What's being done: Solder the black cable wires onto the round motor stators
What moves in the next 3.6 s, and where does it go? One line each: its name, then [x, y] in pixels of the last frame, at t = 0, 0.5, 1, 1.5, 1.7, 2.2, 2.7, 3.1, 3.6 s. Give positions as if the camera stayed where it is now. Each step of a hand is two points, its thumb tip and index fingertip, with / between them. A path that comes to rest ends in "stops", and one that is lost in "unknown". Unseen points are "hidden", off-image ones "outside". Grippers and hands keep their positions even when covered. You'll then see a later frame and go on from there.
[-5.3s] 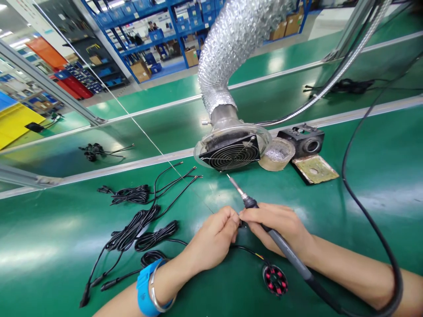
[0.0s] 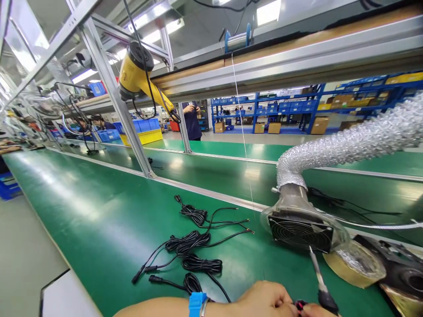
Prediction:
soldering iron: hidden hidden [330, 316] outside outside outside outside outside outside
round motor stator with red coils: hidden hidden [298, 306] [307, 315] [303, 315] [301, 316] hidden hidden hidden
coiled black cable: [192, 284] [193, 282] [194, 280] [202, 276] [203, 277] [204, 276] [201, 278] [203, 289] [215, 315]
thin solder wire: [251, 189] [249, 185] [243, 194] [242, 202] [243, 201] [242, 203] [241, 202] [256, 201] [252, 224]
left hand: [295, 313]/outside [300, 315]/outside [295, 301]/[287, 311] [296, 315]/outside [300, 313]/outside [299, 313]/outside [297, 309]/outside outside [254, 269]/[267, 265]

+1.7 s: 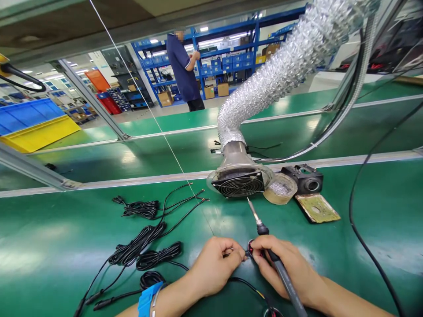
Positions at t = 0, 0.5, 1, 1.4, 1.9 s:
soldering iron: [272, 255] [272, 256] [268, 255] [264, 253] [272, 259]
coiled black cable: [151, 280] [152, 280] [151, 282] [159, 287] [178, 299]
thin solder wire: [186, 179] [185, 181] [186, 181] [203, 172] [196, 200]
left hand: [246, 252]/[247, 263] [246, 252]/[247, 265] [244, 250]/[247, 262] [250, 274]/[250, 264] [203, 242]/[217, 229]
right hand: [261, 255]/[252, 252] [259, 256]/[251, 251] [256, 254]/[247, 246] [257, 253]/[248, 249] [260, 264]/[252, 253]

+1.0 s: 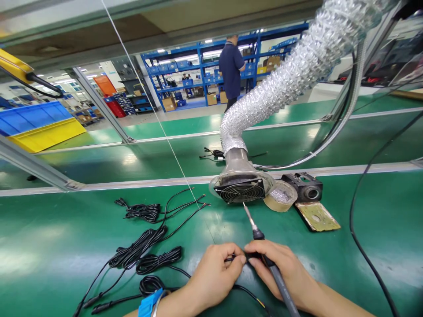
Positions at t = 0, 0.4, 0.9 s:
coiled black cable: [151, 285] [159, 292] [178, 305]
thin solder wire: [188, 185] [205, 177] [199, 204]
left hand: [245, 257]/[247, 269] [251, 282]/[250, 271] [205, 247]/[219, 234]
right hand: [257, 261]/[247, 252] [257, 260]/[248, 256] [261, 271]/[253, 259]

